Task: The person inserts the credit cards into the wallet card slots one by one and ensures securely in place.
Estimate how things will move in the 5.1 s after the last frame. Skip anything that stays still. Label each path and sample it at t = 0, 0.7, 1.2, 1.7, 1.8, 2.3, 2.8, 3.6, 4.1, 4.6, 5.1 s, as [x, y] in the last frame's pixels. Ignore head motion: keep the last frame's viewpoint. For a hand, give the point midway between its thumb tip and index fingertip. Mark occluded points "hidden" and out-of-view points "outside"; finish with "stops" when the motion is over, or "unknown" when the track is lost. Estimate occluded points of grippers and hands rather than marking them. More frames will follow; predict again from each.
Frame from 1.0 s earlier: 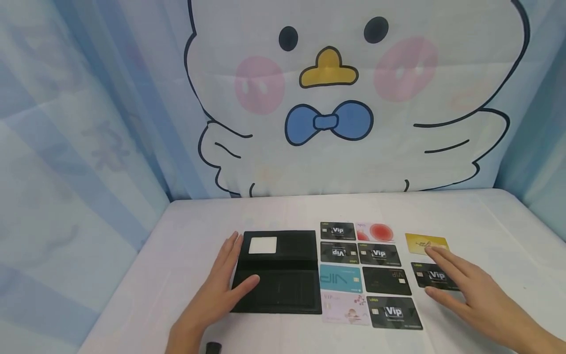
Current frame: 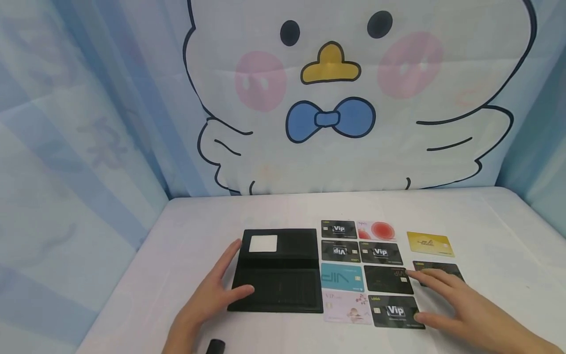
black VIP card: [395, 312] [395, 312] [395, 312] [396, 312] [396, 312] [396, 315] [397, 316] [398, 315] [398, 306] [387, 298] [374, 292]
left hand: [251, 259] [257, 274] [258, 282] stops
right hand: [408, 294] [405, 311] [405, 313] [407, 314] [408, 314] [408, 313] [408, 313] [407, 312] [409, 304] [397, 297] [385, 292]

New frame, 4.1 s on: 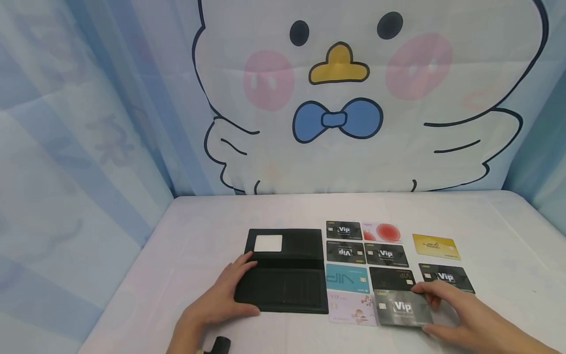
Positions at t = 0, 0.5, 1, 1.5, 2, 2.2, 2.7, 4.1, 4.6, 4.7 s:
black VIP card: [403, 308] [392, 300] [379, 294] [366, 289] [357, 287] [352, 287] [344, 286] [336, 288] stops
right hand: [415, 307] [402, 299] [391, 293] [378, 290] [369, 287] [364, 287] [356, 286] [345, 286] [341, 286] [340, 286]

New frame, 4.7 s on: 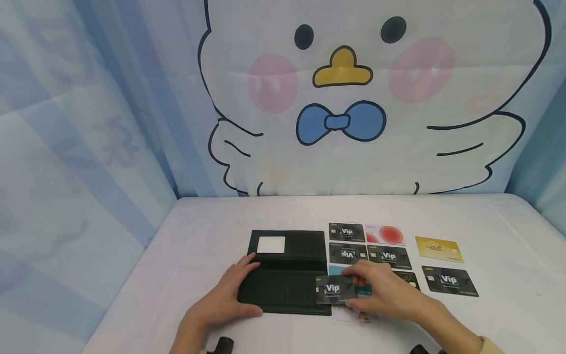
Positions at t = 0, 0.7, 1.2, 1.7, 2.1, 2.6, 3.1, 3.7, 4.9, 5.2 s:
black VIP card: [335, 289] [335, 291] [333, 290] [329, 290] [327, 290] [326, 290] stops
right hand: [343, 288] [348, 292] [344, 290] [337, 290] [333, 291] [329, 291] [327, 291] [324, 291] [334, 291] [338, 293]

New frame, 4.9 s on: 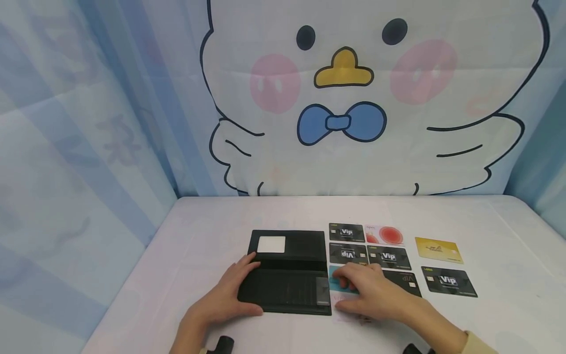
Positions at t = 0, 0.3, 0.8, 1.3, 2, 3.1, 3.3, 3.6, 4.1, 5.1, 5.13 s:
pale pink floral card: [344, 317] [344, 317] [344, 317] [344, 317] [344, 317] [356, 308] [356, 308] [356, 310] [356, 311] [347, 297] [346, 297]
right hand: [334, 291] [338, 293] [347, 300] [355, 308] [365, 313] [365, 310] [365, 311] [365, 311] [366, 309] [358, 297] [358, 297]

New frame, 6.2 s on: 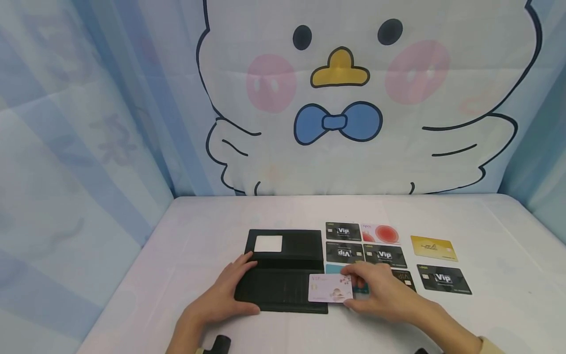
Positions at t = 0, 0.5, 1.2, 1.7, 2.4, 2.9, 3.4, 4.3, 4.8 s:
pale pink floral card: [331, 288] [329, 287] [327, 286] [325, 287] [320, 287] [320, 288] [319, 288] [315, 289] [314, 288]
right hand: [343, 287] [340, 284] [338, 283] [334, 286] [325, 288] [331, 290] [331, 289] [321, 289] [318, 289]

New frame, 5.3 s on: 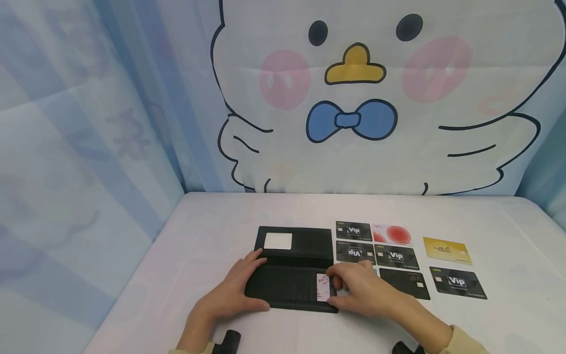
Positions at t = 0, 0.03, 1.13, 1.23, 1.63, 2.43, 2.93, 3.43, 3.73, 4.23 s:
right hand: [327, 287] [327, 287] [328, 286] [330, 285] [338, 283] [356, 282] [366, 281] stops

